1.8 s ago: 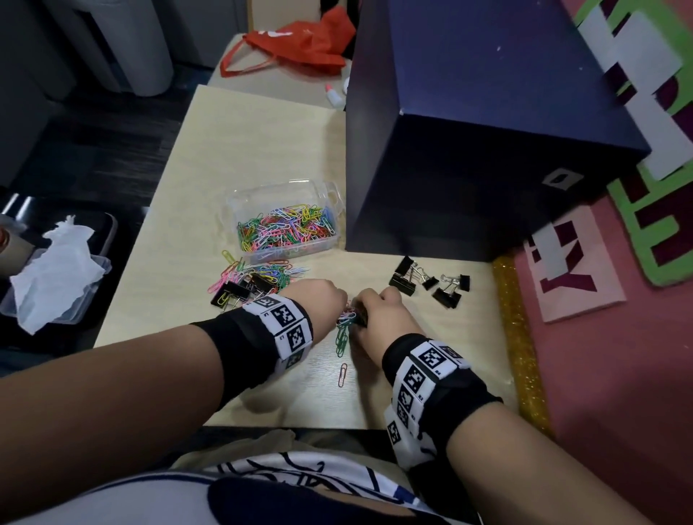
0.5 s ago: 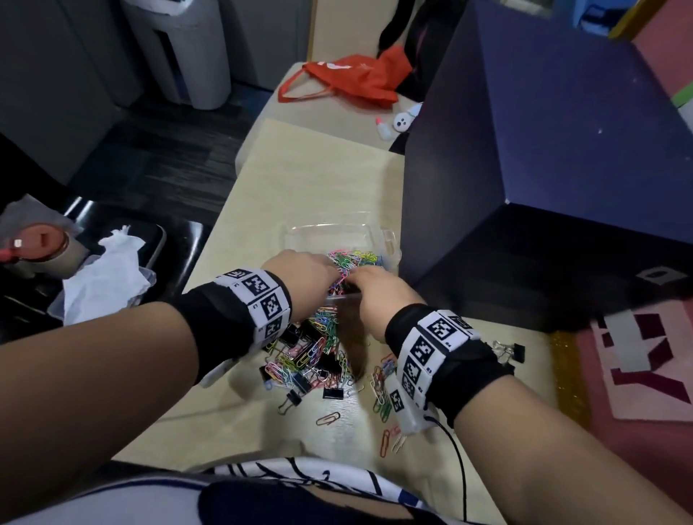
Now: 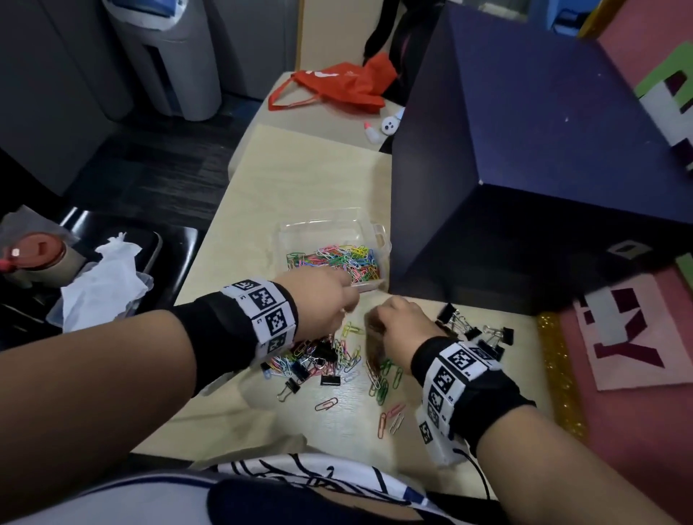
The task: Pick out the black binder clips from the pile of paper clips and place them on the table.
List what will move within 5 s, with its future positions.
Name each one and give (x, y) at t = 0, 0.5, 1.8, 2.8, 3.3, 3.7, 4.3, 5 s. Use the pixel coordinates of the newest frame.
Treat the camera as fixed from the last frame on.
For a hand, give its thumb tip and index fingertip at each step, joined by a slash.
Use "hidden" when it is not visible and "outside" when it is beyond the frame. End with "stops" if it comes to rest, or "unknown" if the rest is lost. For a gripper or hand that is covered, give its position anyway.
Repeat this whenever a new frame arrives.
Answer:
black binder clip: hidden hidden hidden (369, 341) (426, 315) stops
black binder clip: hidden hidden hidden (333, 335) (336, 334) (404, 305) (413, 319) (413, 319)
black binder clip: hidden hidden hidden hidden (336, 360) (336, 360) (337, 359) (411, 319)
left hand: (344, 314)/(349, 306) (343, 348)/(344, 343) (323, 349)/(318, 340) (315, 365)/(313, 352) (332, 337)/(314, 328) (400, 296)/(394, 282) (305, 354)/(313, 330) (313, 361)/(315, 332)
right hand: (391, 334)/(366, 318) (405, 420)/(413, 365) (428, 319)/(450, 300) (365, 349)/(374, 328) (426, 362)/(423, 344) (406, 361)/(400, 355) (338, 362)/(336, 343) (406, 318)/(411, 314)

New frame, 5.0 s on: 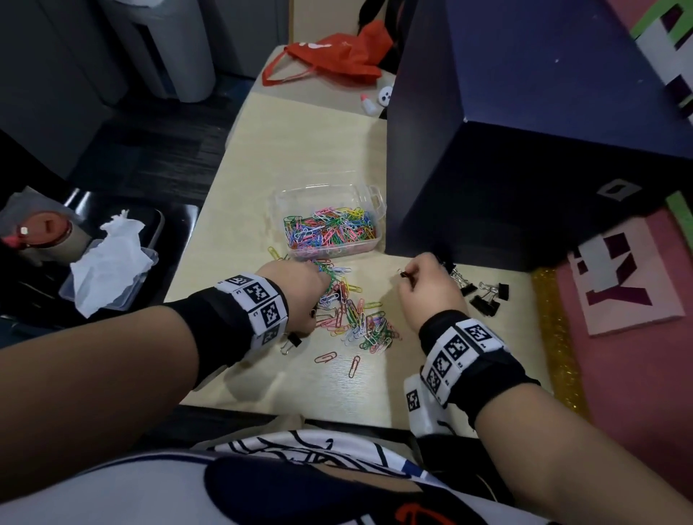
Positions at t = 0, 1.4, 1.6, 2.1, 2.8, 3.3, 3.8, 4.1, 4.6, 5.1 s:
black binder clip: hidden (349, 300) (352, 302) (409, 276) stops
black binder clip: hidden hidden hidden hidden hidden hidden (319, 293) (319, 293) (319, 293) (329, 277)
left hand: (313, 317)/(314, 291) (312, 280)/(326, 269) (316, 281)/(325, 270) (348, 276)/(349, 275) (352, 325)/(375, 313) (333, 315)/(348, 297) (297, 290)/(304, 278) (294, 289)/(301, 271) (296, 268)/(305, 261) (299, 267)/(303, 257)
right hand: (402, 273)/(407, 270) (362, 293)/(351, 286) (358, 301)/(349, 290) (403, 285)/(408, 281) (422, 319)/(415, 289) (365, 324)/(367, 304) (346, 301)/(333, 290) (337, 285)/(320, 266) (337, 286)/(333, 269) (327, 286)/(325, 265)

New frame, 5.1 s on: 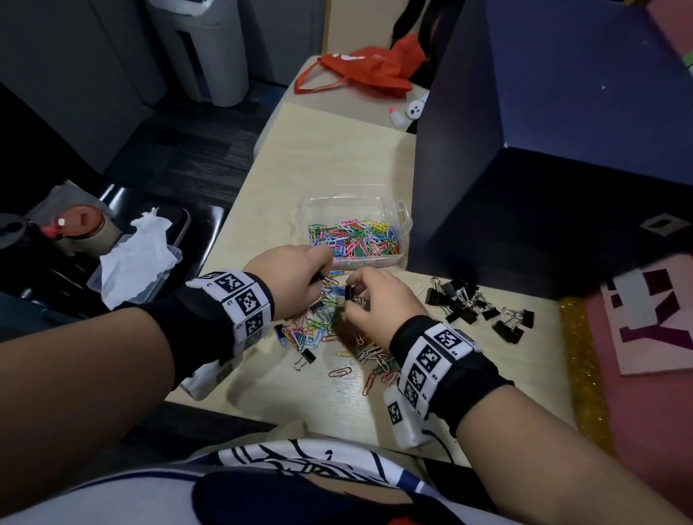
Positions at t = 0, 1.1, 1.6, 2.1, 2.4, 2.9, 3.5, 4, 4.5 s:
black binder clip: (316, 278) (433, 278) hidden hidden hidden hidden hidden hidden hidden
black binder clip: (350, 292) (428, 318) (429, 311) (429, 307) (472, 301) hidden hidden hidden hidden
black binder clip: hidden hidden hidden hidden hidden hidden (315, 307) (322, 319) (360, 305)
left hand: (319, 279)/(324, 269) (435, 284)/(443, 256) (415, 309)/(417, 306) (390, 289)/(387, 297) (381, 300)/(380, 299) (375, 332)/(395, 321) (291, 276)/(291, 276) (304, 306)/(304, 292) (299, 302)/(320, 296)
right hand: (346, 300)/(345, 278) (418, 322)/(412, 312) (410, 312)/(420, 310) (428, 309)/(428, 306) (465, 305)/(470, 289) (419, 333)/(396, 306) (369, 304)/(353, 295) (332, 327)/(325, 307) (366, 297)/(363, 298)

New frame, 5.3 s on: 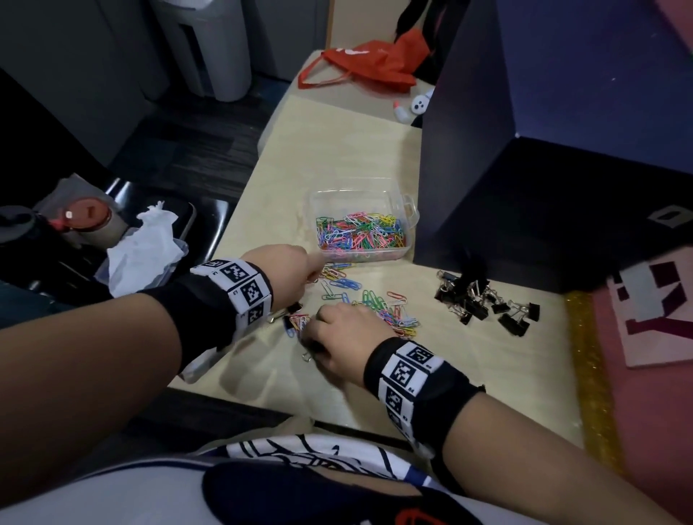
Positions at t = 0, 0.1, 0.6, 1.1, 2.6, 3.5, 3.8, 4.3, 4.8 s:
black binder clip: (312, 346) (313, 340) (325, 331) (345, 315) hidden hidden hidden hidden hidden
black binder clip: (293, 307) (293, 307) (293, 305) (298, 309) (287, 277) (395, 285) (442, 273) hidden hidden
left hand: (299, 279)/(309, 278) (297, 277)/(307, 278) (289, 312)/(285, 296) (300, 289)/(290, 285) (287, 284)/(277, 273) (404, 298)/(399, 283) (445, 286)/(453, 250) (296, 272)/(295, 274) (293, 284)/(276, 285)
right hand: (312, 346)/(302, 329) (318, 339)/(305, 323) (334, 327)/(332, 317) (352, 304)/(348, 304) (317, 312)/(304, 303) (449, 310)/(434, 309) (484, 305)/(476, 285) (375, 293)/(359, 285) (305, 308)/(311, 293)

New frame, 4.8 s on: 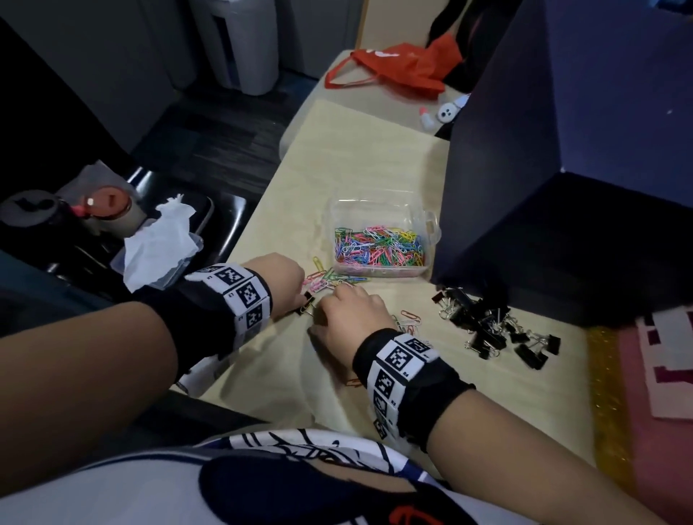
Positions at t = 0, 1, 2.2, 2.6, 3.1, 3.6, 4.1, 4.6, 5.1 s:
black binder clip: (306, 300) (346, 323) (380, 315) (460, 312) (466, 324) hidden hidden hidden hidden
left hand: (306, 295)/(288, 294) (342, 315)/(350, 310) (339, 285)/(342, 280) (338, 308)/(340, 287) (343, 308)/(343, 287) (333, 300)/(325, 283) (367, 320)/(376, 287) (389, 332)/(391, 319) (391, 333)/(401, 328)
right hand: (316, 321)/(323, 306) (355, 314)/(353, 311) (400, 296)/(394, 308) (485, 304)/(499, 301) (393, 342)/(381, 331) (402, 333)/(393, 325) (398, 343)/(395, 332) (410, 333)/(407, 331) (431, 341)/(425, 335)

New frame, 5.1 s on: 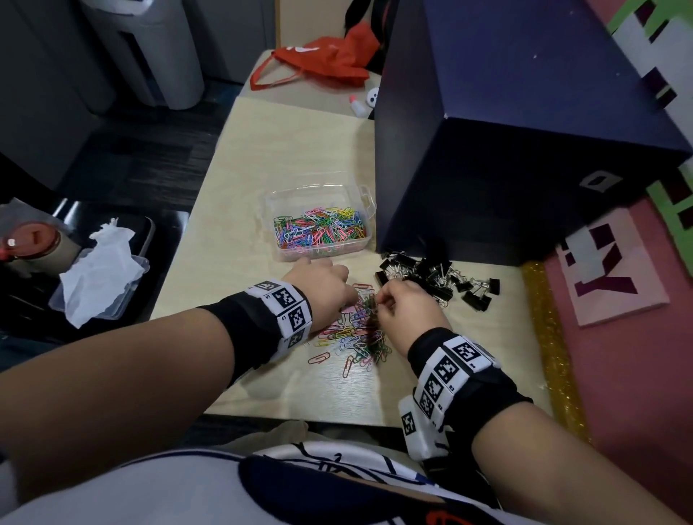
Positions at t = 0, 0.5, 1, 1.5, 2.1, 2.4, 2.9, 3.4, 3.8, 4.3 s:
clear plastic container: (318, 220) (318, 220) (318, 220) (318, 220) (318, 220) (318, 220) (318, 220) (316, 225) (315, 235) (317, 230)
large bunch of colored paper clips: (354, 330) (354, 330) (354, 330) (354, 330) (327, 328) (328, 327) (328, 325) (323, 326) (317, 323) (317, 306)
small pink clip: hidden (377, 307) (372, 290) (400, 278) stops
left hand: (344, 305)/(354, 299) (345, 301)/(345, 301) (353, 282)/(366, 280) (316, 291)/(312, 271) (270, 301)/(267, 285) (298, 301)/(298, 298) (296, 305)/(291, 307) (284, 280)/(289, 253) (296, 317)/(300, 270) (303, 306)/(310, 295)
right hand: (383, 305)/(377, 300) (385, 306)/(379, 303) (382, 289)/(380, 290) (394, 302)/(391, 297) (383, 310)/(362, 276) (373, 316)/(366, 293) (372, 334)/(368, 310) (375, 325)/(353, 296) (329, 361)/(348, 291) (346, 309)/(334, 298)

